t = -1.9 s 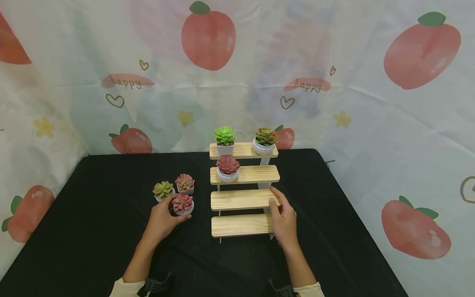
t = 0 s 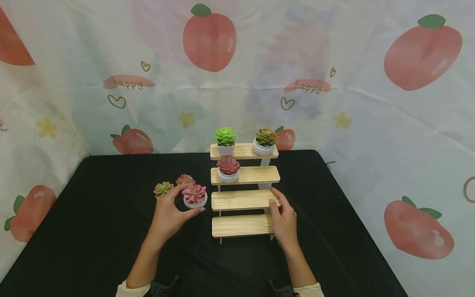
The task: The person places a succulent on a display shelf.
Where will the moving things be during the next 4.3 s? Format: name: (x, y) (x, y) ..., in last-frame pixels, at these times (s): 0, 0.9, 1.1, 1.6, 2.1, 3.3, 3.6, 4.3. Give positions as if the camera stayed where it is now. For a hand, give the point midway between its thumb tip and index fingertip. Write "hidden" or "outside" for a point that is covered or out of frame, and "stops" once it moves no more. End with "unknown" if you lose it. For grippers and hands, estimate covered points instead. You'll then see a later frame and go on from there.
pink succulent in round white pot: (195, 196) (207, 196) (210, 197) (214, 195) (219, 194) (245, 196) (249, 196) (256, 195)
left hand: (207, 196) (219, 197) (222, 197) (225, 196) (231, 195) (256, 197) (261, 198) (267, 197)

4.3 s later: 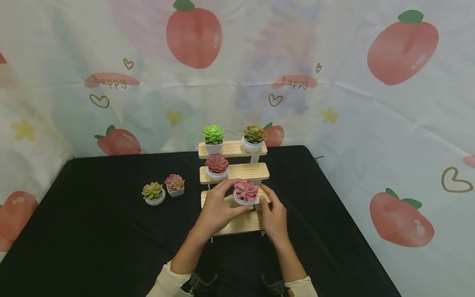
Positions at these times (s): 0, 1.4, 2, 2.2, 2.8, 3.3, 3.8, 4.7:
pink succulent in round white pot: (246, 193) (255, 180) (254, 176) (254, 175) (256, 170) (256, 167) stops
left hand: (256, 194) (265, 181) (265, 176) (264, 174) (265, 170) (265, 167) stops

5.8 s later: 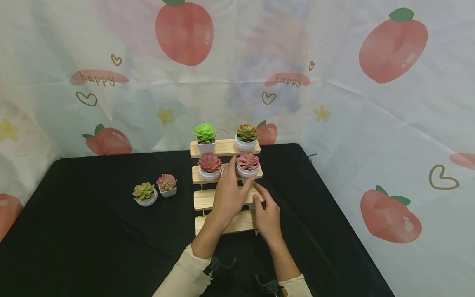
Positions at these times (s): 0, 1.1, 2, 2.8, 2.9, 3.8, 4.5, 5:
left hand: (253, 167) (247, 180) (244, 194) (228, 203) (223, 203) (190, 209) (160, 210) (148, 206)

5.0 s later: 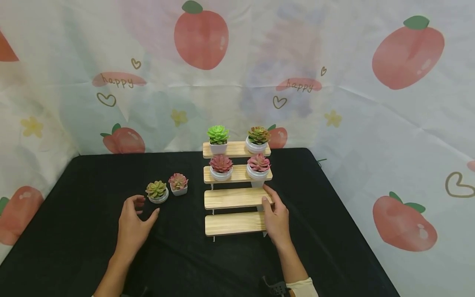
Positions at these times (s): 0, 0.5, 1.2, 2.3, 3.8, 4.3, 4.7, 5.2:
yellow-green succulent in round white pot: (157, 192) (157, 192) (157, 191) (158, 191) (157, 190) (161, 187) (168, 185) (175, 186)
left hand: (160, 203) (162, 198) (165, 188) (168, 190) (169, 190) (174, 188) (180, 187) (187, 189)

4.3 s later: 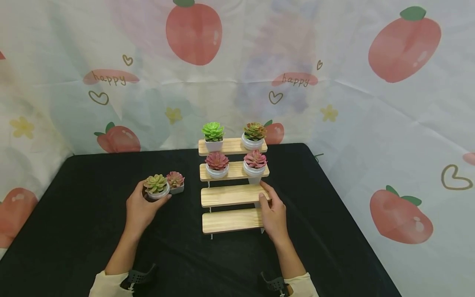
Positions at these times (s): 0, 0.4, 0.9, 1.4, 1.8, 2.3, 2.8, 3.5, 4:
yellow-green succulent in round white pot: (157, 186) (163, 184) (170, 185) (177, 187) (181, 187) (188, 188) (195, 189) (205, 191) (210, 192)
left hand: (170, 187) (176, 186) (183, 187) (191, 189) (194, 187) (201, 188) (208, 190) (217, 192) (222, 193)

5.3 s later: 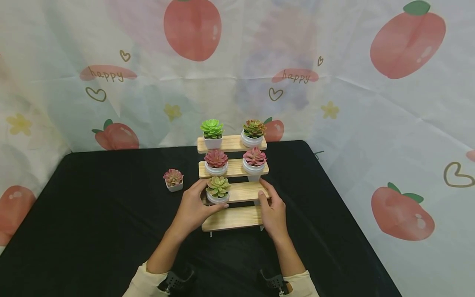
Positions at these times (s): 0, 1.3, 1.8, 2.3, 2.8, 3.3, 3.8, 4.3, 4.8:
left hand: (232, 192) (230, 191) (230, 190) (230, 191) (228, 192) (215, 195) (204, 195) (189, 193) (179, 189)

